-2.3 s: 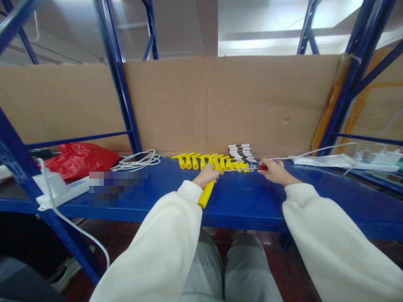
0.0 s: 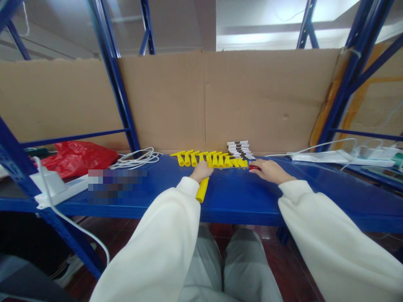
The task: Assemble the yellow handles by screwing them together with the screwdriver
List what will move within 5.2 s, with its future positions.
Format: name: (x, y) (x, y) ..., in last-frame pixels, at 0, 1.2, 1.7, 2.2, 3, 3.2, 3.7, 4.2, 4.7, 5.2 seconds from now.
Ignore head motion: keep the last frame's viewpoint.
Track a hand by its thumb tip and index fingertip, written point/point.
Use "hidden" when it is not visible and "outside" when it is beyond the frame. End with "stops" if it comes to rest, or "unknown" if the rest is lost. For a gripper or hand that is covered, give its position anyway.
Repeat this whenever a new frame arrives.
right hand: (250, 168)/(249, 169) (252, 168)/(252, 168) (253, 173)/(254, 166) (252, 168)/(254, 164) (257, 155)/(262, 160) (255, 160)/(261, 158) (255, 160)/(260, 160) (257, 155)/(262, 161) (257, 156)/(265, 164) (258, 158)/(263, 161)

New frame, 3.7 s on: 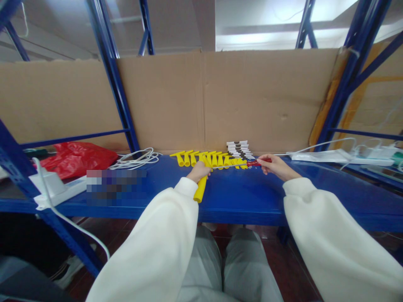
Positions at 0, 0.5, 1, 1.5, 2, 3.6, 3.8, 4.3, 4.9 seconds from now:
left hand: (210, 171)/(212, 171) (210, 171)/(212, 171) (210, 171)/(212, 171) (209, 171)/(211, 171) (210, 171)/(212, 171) (212, 172)/(213, 172) (211, 172)/(213, 172) (211, 172)/(213, 172) (217, 175)/(216, 176)
right hand: (254, 160)/(259, 160) (256, 155)/(261, 161) (256, 156)/(264, 163) (257, 158)/(262, 161) (256, 156)/(261, 155) (258, 153)/(265, 160) stops

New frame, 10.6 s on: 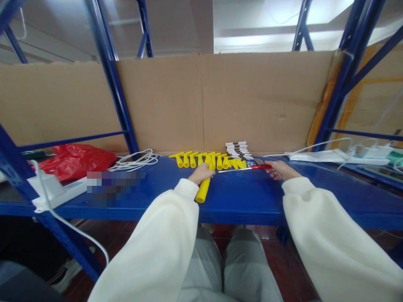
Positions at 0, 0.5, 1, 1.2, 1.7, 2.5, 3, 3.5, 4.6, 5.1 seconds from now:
yellow T-shaped plastic handle: (206, 180) (205, 181) (205, 179) (205, 178) (207, 178) (211, 179) (212, 173) (213, 171) stops
left hand: (213, 174)/(213, 174) (214, 172)/(214, 173) (214, 163)/(209, 155) (213, 163)/(206, 154) (215, 166)/(210, 157) (220, 170)/(218, 159) (222, 165)/(223, 154) (221, 171)/(228, 165) stops
right hand: (260, 160)/(263, 167) (264, 165)/(268, 169) (264, 174)/(260, 170) (269, 174)/(265, 170) unknown

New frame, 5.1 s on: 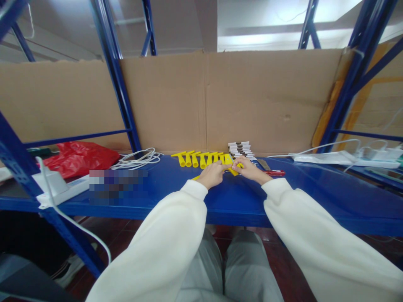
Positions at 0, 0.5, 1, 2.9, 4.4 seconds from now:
left hand: (223, 172)/(231, 166) (223, 171)/(230, 165) (223, 172)/(232, 166) (229, 172)/(228, 158) (229, 170)/(229, 157)
right hand: (232, 166)/(233, 168) (231, 164)/(235, 162) (234, 166)/(235, 160) (255, 161)/(256, 163) (230, 156)/(233, 159)

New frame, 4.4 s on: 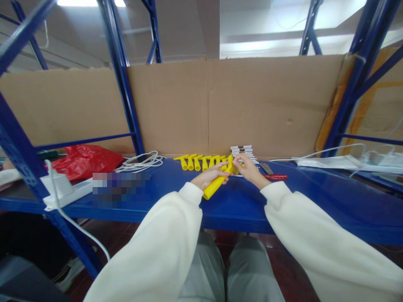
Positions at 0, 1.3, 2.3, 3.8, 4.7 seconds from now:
red-handled screwdriver: (264, 177) (264, 177) (264, 177) (263, 172) (260, 164)
left hand: (231, 174)/(231, 161) (232, 176)/(233, 162) (231, 174)/(232, 163) (222, 166)/(217, 156) (223, 171)/(222, 159)
right hand: (232, 160)/(235, 163) (233, 163)/(232, 164) (233, 163)/(233, 166) (261, 172)/(263, 172) (261, 165)/(259, 163)

